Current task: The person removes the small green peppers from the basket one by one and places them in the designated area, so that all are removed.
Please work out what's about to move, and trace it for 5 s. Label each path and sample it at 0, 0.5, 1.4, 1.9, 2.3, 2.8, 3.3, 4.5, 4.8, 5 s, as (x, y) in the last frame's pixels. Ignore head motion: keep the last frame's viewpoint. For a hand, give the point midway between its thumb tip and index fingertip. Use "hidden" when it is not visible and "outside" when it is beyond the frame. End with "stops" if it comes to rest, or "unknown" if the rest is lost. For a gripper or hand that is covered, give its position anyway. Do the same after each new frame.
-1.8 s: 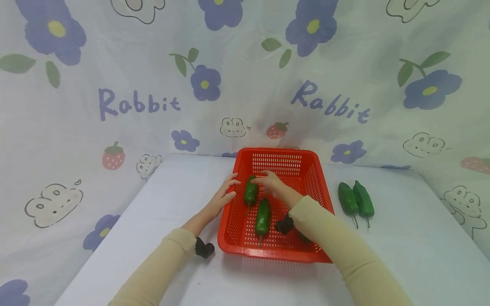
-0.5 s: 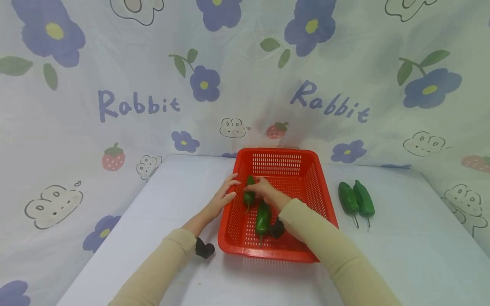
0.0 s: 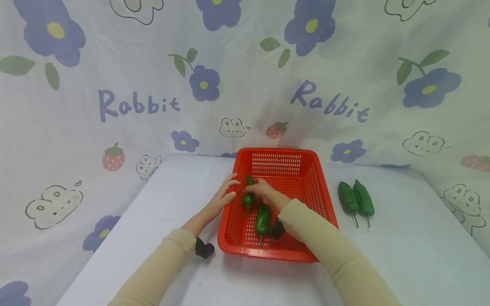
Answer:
small green pepper: (248, 193) (250, 189) (261, 181) (267, 176) (270, 173) (278, 168) (292, 168) (349, 175) (362, 174) (367, 175)
right hand: (240, 187) (243, 184) (254, 176) (261, 170) (263, 167) (273, 162) (287, 161) (346, 170) (359, 169) (364, 170)

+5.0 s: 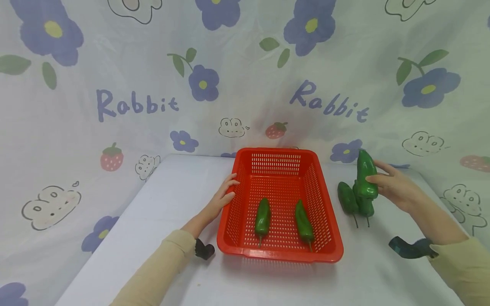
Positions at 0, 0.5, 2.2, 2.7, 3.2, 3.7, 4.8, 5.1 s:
small green pepper: (367, 175) (378, 179) hidden hidden hidden hidden (379, 201) (378, 199)
right hand: (364, 170) (375, 174) unknown

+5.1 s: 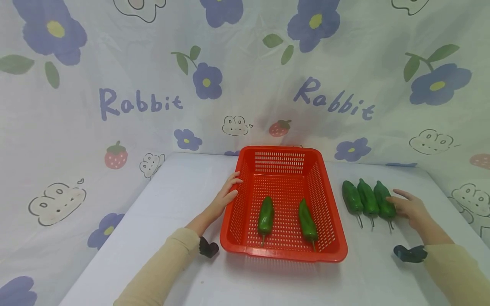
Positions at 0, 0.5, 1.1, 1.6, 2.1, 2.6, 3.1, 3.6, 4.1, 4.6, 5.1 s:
right hand: (389, 194) (396, 181) (387, 163) (360, 147) (327, 147) (299, 159) (278, 172) (267, 184) (261, 195) (258, 204) (256, 208)

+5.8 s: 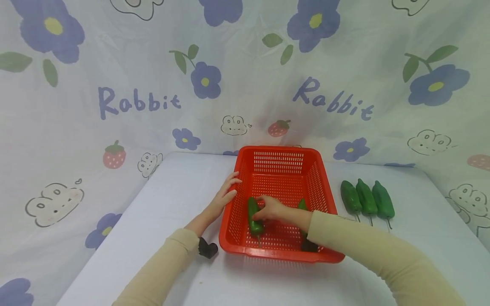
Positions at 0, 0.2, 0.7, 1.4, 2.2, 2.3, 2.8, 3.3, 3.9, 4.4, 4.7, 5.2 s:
small green pepper: (255, 216) (254, 216) (252, 216) (250, 217) (258, 206) (259, 204) (267, 192) (273, 183) (284, 172) (301, 164) (312, 163) (330, 162)
right hand: (245, 211) (243, 211) (241, 210) (237, 209) (245, 197) (247, 194) (256, 184) (261, 174) (273, 162) (291, 154) (303, 152) (324, 150)

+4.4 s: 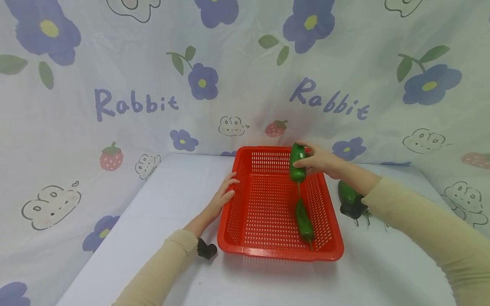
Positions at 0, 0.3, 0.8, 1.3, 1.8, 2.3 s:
small green pepper: (298, 163) (308, 162) (327, 161) (346, 162) (363, 163) (380, 166)
right hand: (288, 154) (300, 152) (320, 150) (341, 151) (359, 153) (378, 157)

